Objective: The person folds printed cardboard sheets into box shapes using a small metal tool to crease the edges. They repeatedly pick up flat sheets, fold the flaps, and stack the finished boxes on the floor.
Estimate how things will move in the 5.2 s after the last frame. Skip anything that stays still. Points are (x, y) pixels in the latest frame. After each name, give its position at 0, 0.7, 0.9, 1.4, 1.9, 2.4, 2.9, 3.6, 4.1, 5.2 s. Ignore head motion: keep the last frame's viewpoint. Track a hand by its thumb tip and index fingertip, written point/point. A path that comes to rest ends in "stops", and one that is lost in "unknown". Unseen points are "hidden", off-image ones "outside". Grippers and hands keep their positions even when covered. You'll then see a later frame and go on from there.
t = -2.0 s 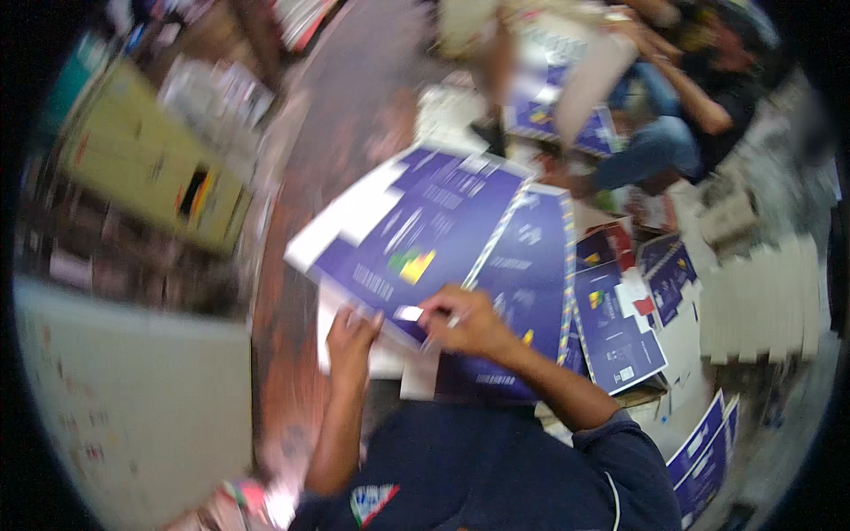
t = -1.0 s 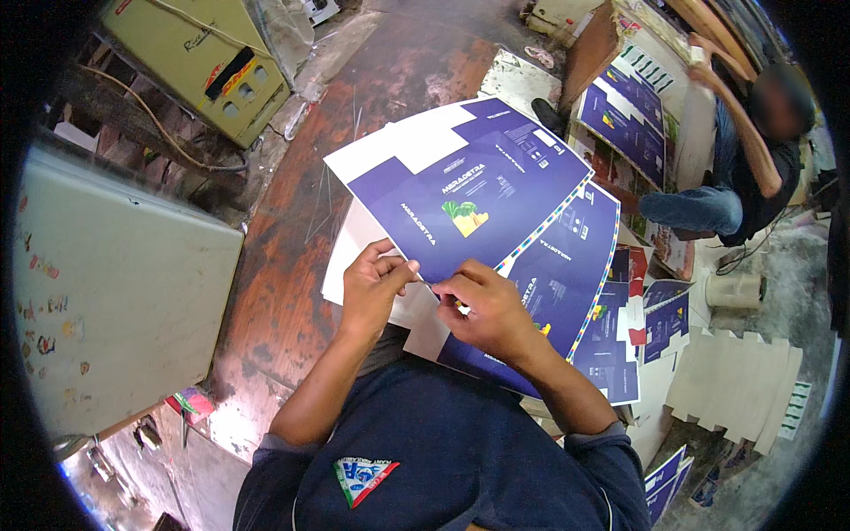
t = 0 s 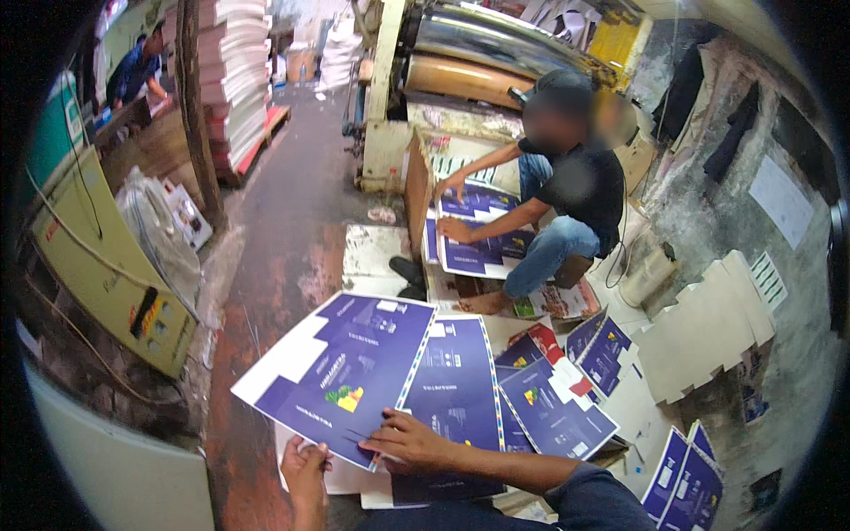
small metal blade tool: (361, 442) (375, 455) (398, 454) hidden hidden hidden hidden hidden (536, 207) (379, 271)
folded purple printed sheet: (343, 372) (339, 370) (355, 379) (392, 410) (436, 404) (536, 399) (585, 470) (676, 505) (672, 491) (672, 491)
stack of white-backed purple printed sheets: (332, 475) (332, 475) (332, 475) (332, 475) (332, 475) (332, 475) (332, 475) (332, 475) (447, 460) (259, 266)
left hand: (321, 446)/(305, 434) (280, 432)/(267, 416) (209, 411)/(201, 400) (346, 437)/(310, 409) (361, 420)/(345, 397) (374, 412)/(366, 393) (491, 439)/(514, 397) (651, 508)/(647, 501) (521, 433)/(529, 407) (176, 326)/(176, 319)
right hand: (386, 457)/(364, 442) (383, 456)/(369, 447) (419, 474)/(405, 465) (490, 446)/(487, 424) (483, 399)/(493, 395) (592, 429)/(595, 426) (679, 466)/(685, 457) (707, 437)/(703, 435) (504, 300)/(514, 241) (410, 301)/(379, 284)

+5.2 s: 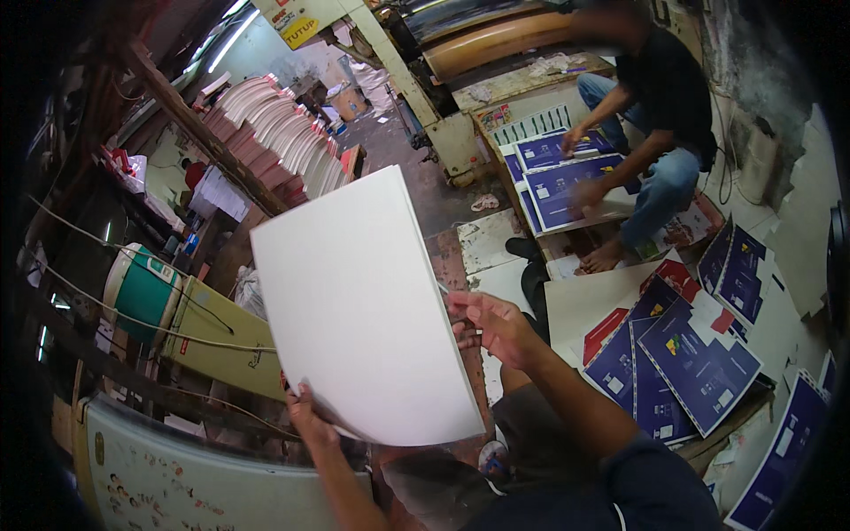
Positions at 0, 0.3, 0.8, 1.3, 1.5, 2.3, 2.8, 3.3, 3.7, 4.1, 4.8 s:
small metal blade tool: (445, 291) hidden hidden hidden hidden hidden hidden (420, 396) (422, 389) (422, 384) (431, 371)
stack of white-backed purple printed sheets: (365, 312) (424, 320) (430, 362) (469, 384) (504, 399) (509, 397) (491, 398) (486, 403) stops
left hand: (304, 384)/(305, 378) (367, 389)/(384, 373) (418, 403)/(447, 380) (329, 451)/(352, 429) (384, 437)/(386, 425) (389, 436)/(386, 421) (414, 434)/(386, 410) (407, 472)/(433, 428) (415, 470)/(438, 427) (419, 472)/(437, 426) (424, 465)/(445, 426)
right hand: (478, 310)/(454, 299) (462, 339)/(450, 316) (530, 346)/(517, 338) (655, 272)/(635, 261) (649, 299)/(644, 286) (661, 305)/(656, 300) (516, 364)/(522, 340) (393, 447)/(428, 401) (394, 441)/(431, 395) (390, 432)/(431, 387) (405, 412)/(441, 372)

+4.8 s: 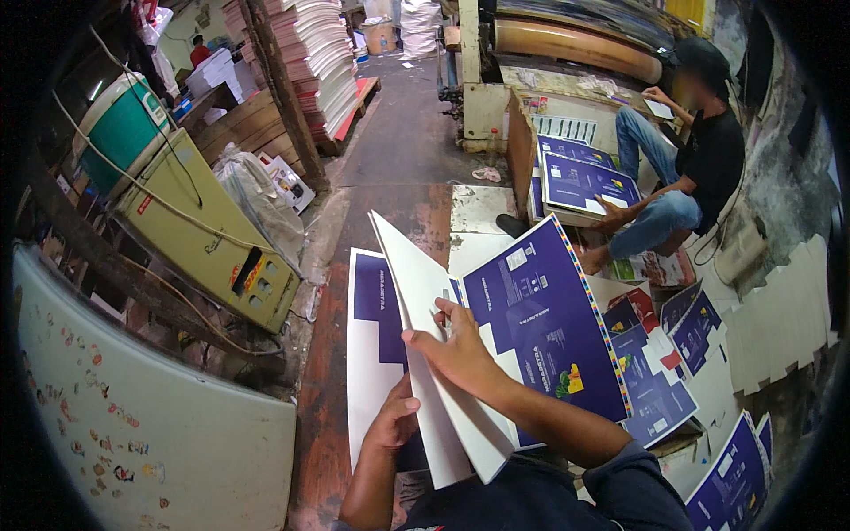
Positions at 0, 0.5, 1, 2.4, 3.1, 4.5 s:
small metal blade tool: (444, 299) hidden hidden hidden hidden (508, 407)
stack of white-backed purple printed sheets: (471, 345) (472, 353) (476, 367) (385, 426) stops
wide two-panel purple printed sheet: hidden (467, 353) (473, 364) (494, 352) (506, 353) (508, 344)
left hand: (415, 401)/(430, 364) (344, 414)/(343, 406) (348, 416)/(337, 408) (433, 408)/(436, 393) (462, 412)/(456, 404) (467, 418)/(457, 407)
right hand: (410, 335)/(446, 304) (597, 306)/(598, 297) (612, 335)/(610, 336) (620, 375)/(611, 379) (612, 389)/(608, 396) (520, 416)/(518, 407)

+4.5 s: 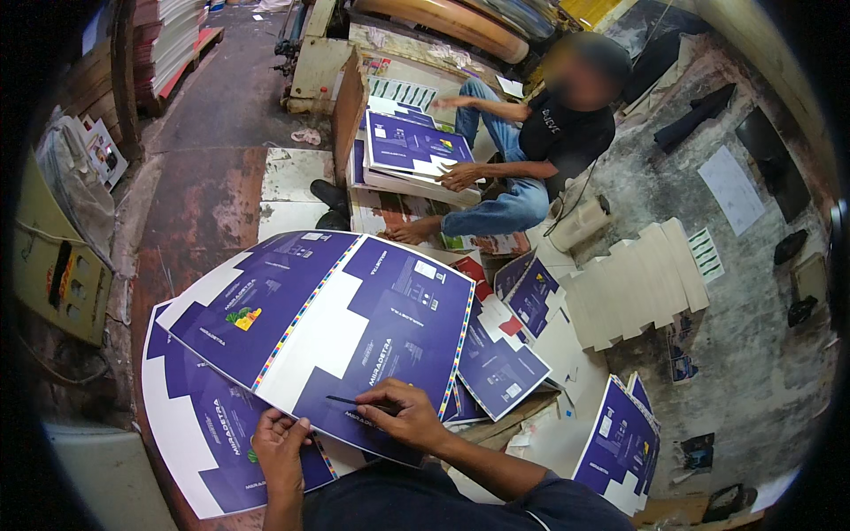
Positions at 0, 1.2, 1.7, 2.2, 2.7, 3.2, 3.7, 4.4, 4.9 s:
small metal blade tool: (348, 401) (351, 426) (338, 447) (337, 451) (351, 458) (359, 446) (367, 434) (360, 439) (280, 433)
wide two-panel purple printed sheet: (332, 325) (321, 354) (308, 368) (308, 368) (307, 366) (314, 369) (305, 363) (303, 364) (295, 364)
left hand: (304, 420)/(290, 408) (314, 433)/(301, 422) (320, 441)/(306, 428) (319, 440)/(306, 430) (320, 438)/(304, 425) (321, 437)/(307, 424) (328, 438)/(313, 425) (264, 420)/(247, 407) (268, 422)/(250, 410)
right hand: (364, 410)/(359, 399) (372, 433)/(363, 422) (366, 452)/(351, 445) (365, 459)/(349, 450) (374, 466)/(358, 458) (453, 486)/(442, 479) (387, 468)/(370, 449) (388, 458)/(366, 447) (311, 437)/(286, 427)

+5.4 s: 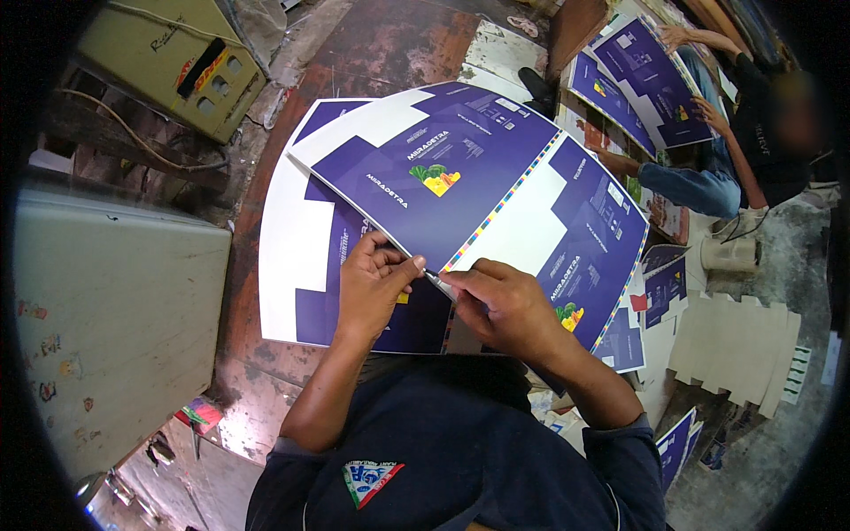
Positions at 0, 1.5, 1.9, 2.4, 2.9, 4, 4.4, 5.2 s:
small metal blade tool: (434, 276) (467, 277) (458, 270) (368, 236) (366, 244) (450, 283) (445, 270) (463, 281)
wide two-panel purple printed sheet: (491, 212) (497, 197) (483, 188) (489, 193) (481, 193) (491, 195) (489, 194) (491, 179)
left hand: (420, 258)/(403, 240) (404, 246)/(390, 232) (348, 215)/(340, 202) (356, 228)/(346, 220) (355, 227)/(346, 220) (363, 240)/(343, 212) (316, 209)/(302, 187) (189, 118)/(178, 125)
right hand: (464, 298)/(449, 275) (476, 325)/(469, 295) (476, 307)/(462, 283) (405, 252)/(388, 232) (399, 265)/(384, 245) (456, 304)/(449, 284) (460, 304)/(453, 287) (471, 313)/(466, 295)

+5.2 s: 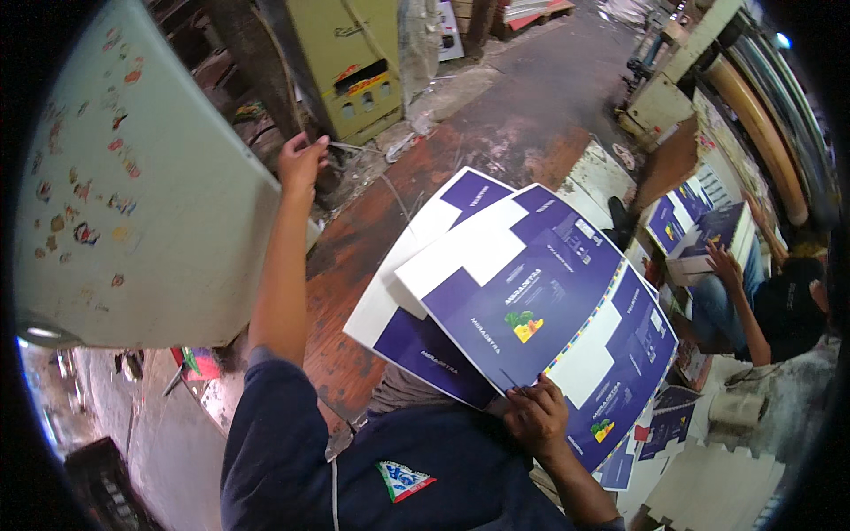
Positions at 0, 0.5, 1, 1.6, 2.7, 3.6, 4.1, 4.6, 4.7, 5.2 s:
small metal blade tool: (513, 382) (510, 389) (429, 296) (414, 296) hidden hidden (736, 443) (722, 355) (716, 334) (661, 220)
wide two-panel purple printed sheet: (564, 312) (561, 307) (559, 306) (562, 292) (565, 320) (567, 317) (536, 314) (543, 324) (547, 331) (545, 333)
left hand: (329, 139)/(314, 137) (402, 276)/(402, 268) (398, 288)/(396, 274) (400, 288)/(396, 272) (371, 278)/(371, 259) (383, 251)/(385, 225) (398, 270)/(395, 238) (405, 283)/(406, 262) (410, 289)/(410, 268) (397, 266)/(387, 252)
right hand: (508, 407)/(512, 394) (508, 411)/(508, 397) (453, 323)/(443, 295) (442, 323)/(427, 298) (419, 335)/(426, 303) (451, 342)/(462, 325) (735, 416)/(744, 424) (670, 121)/(647, 94) (653, 48)/(631, 33) (649, 217)/(636, 217)

